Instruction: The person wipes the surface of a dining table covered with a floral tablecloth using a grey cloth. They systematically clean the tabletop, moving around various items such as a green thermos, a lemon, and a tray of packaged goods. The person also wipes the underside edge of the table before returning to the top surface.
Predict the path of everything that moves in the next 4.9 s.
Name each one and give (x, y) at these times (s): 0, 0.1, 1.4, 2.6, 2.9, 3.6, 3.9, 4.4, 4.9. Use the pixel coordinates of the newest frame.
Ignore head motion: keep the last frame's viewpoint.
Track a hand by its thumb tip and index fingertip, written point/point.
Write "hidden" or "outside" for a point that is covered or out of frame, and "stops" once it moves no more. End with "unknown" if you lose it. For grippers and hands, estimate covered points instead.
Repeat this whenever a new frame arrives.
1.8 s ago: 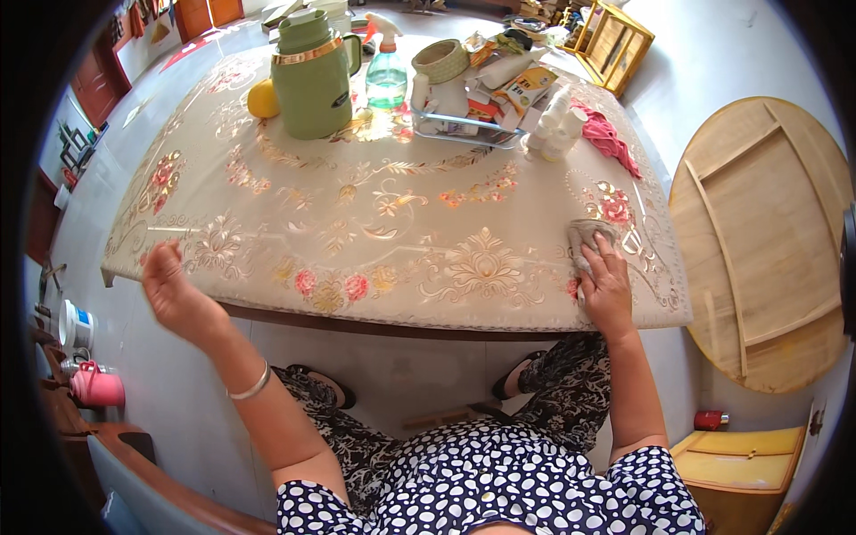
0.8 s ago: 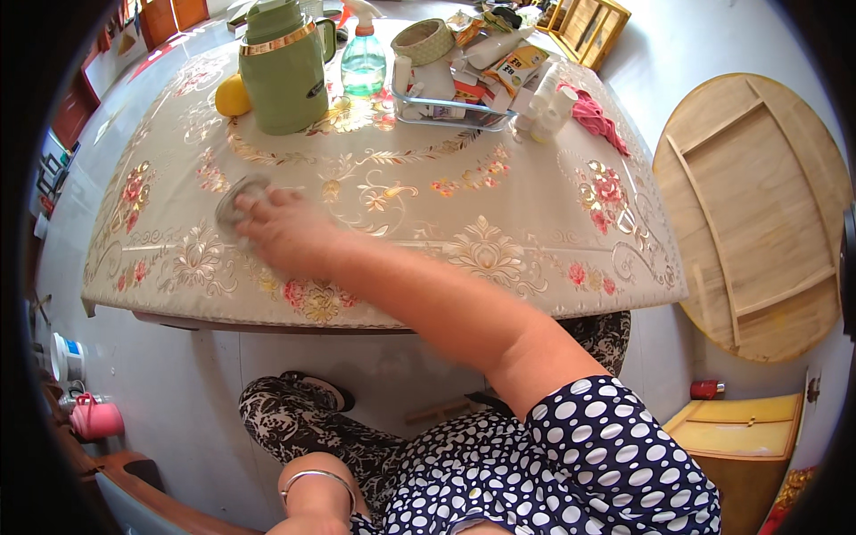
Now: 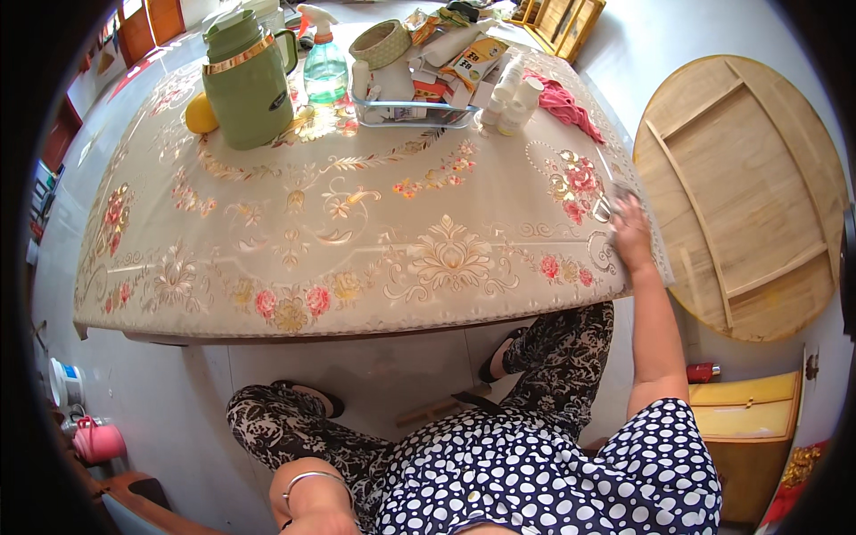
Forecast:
grey cloth: (619, 199) (642, 217) (190, 261) (640, 235) (579, 222) (172, 294) (192, 276) (512, 219) (648, 223)
right hand: (616, 217)/(618, 201) (632, 227)/(636, 213) (212, 302)/(193, 280) (633, 245)/(638, 229) (575, 252)/(574, 230) (203, 338)/(175, 321) (216, 324)/(199, 303) (517, 256)/(515, 230) (637, 228)/(642, 217)

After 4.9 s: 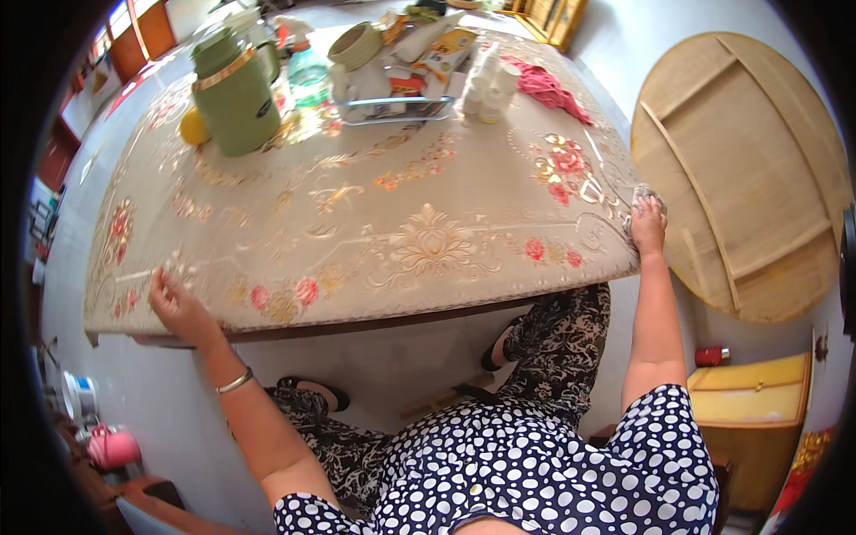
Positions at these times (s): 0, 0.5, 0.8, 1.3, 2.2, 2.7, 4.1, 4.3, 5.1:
grey cloth: (643, 203) (406, 193) (232, 276) (285, 151) (619, 169) (619, 195) (392, 146) (486, 149) (558, 201)
right hand: (632, 208)/(636, 197) (418, 235)/(402, 206) (263, 314)/(238, 295) (292, 184)/(280, 165) (610, 179)/(614, 169) (610, 213)/(613, 197) (386, 182)/(378, 160) (489, 180)/(485, 158) (554, 232)/(555, 208)

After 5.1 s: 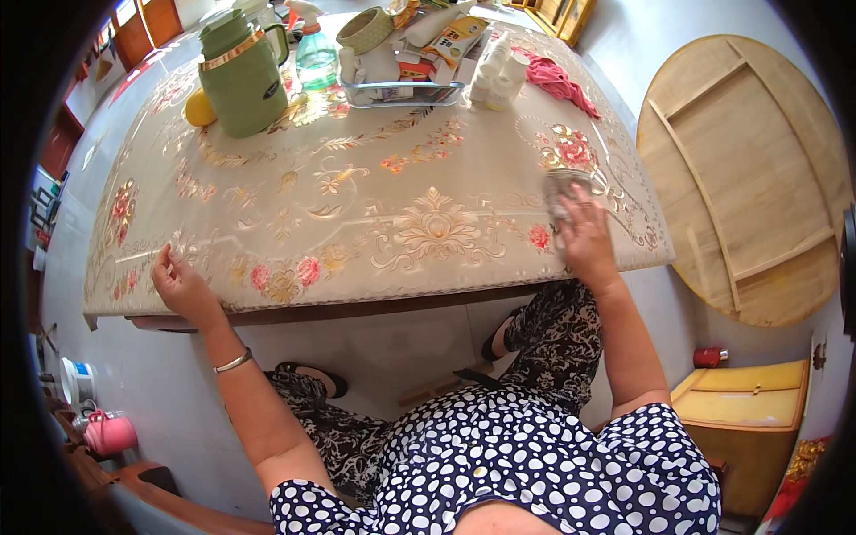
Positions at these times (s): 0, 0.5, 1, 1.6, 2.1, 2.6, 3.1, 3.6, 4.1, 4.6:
grey cloth: (566, 191) (262, 215) (263, 215) (653, 202) (599, 228) (342, 255) (167, 263) (325, 113) (516, 129) (536, 95)
left hand: (173, 251)/(168, 246) (178, 248)/(173, 242) (177, 249)/(172, 243) (172, 251)/(166, 244) (172, 255)/(167, 249) (138, 308)/(134, 298) (142, 286)/(139, 279) (176, 258)/(169, 251) (177, 257)/(169, 251) (171, 265)/(163, 257)
right hand: (561, 223)/(563, 198) (280, 263)/(262, 234) (287, 262)/(268, 236) (645, 212)/(649, 199) (599, 259)/(598, 235) (389, 294)/(343, 275) (191, 291)/(176, 279) (324, 145)/(320, 123) (513, 161)/(511, 138) (526, 112)/(528, 98)

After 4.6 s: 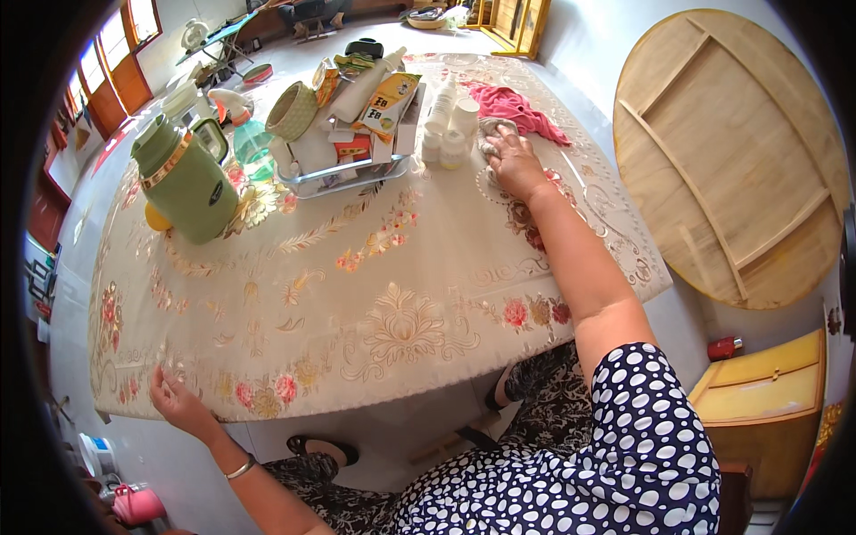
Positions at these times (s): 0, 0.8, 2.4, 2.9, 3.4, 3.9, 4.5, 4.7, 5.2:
grey cloth: (496, 134) (592, 170) (393, 208) (636, 209) (564, 278) (242, 372) (408, 231) (563, 208) (599, 205)
right hand: (488, 157)/(488, 139) (584, 188)/(585, 172) (409, 243)/(394, 222) (627, 225)/(630, 208) (565, 309)/(564, 286) (286, 406)/(249, 394) (421, 272)/(411, 246) (562, 233)/(561, 212) (589, 225)/(592, 205)

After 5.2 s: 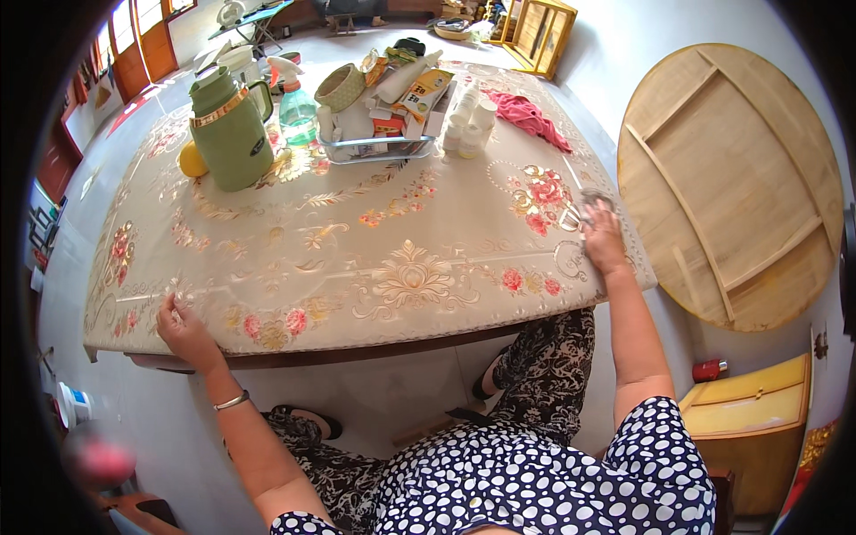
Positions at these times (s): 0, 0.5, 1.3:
grey cloth: (595, 207) (359, 213) (469, 202)
right hand: (585, 224)/(588, 207) (366, 249)/(350, 223) (476, 232)/(471, 218)

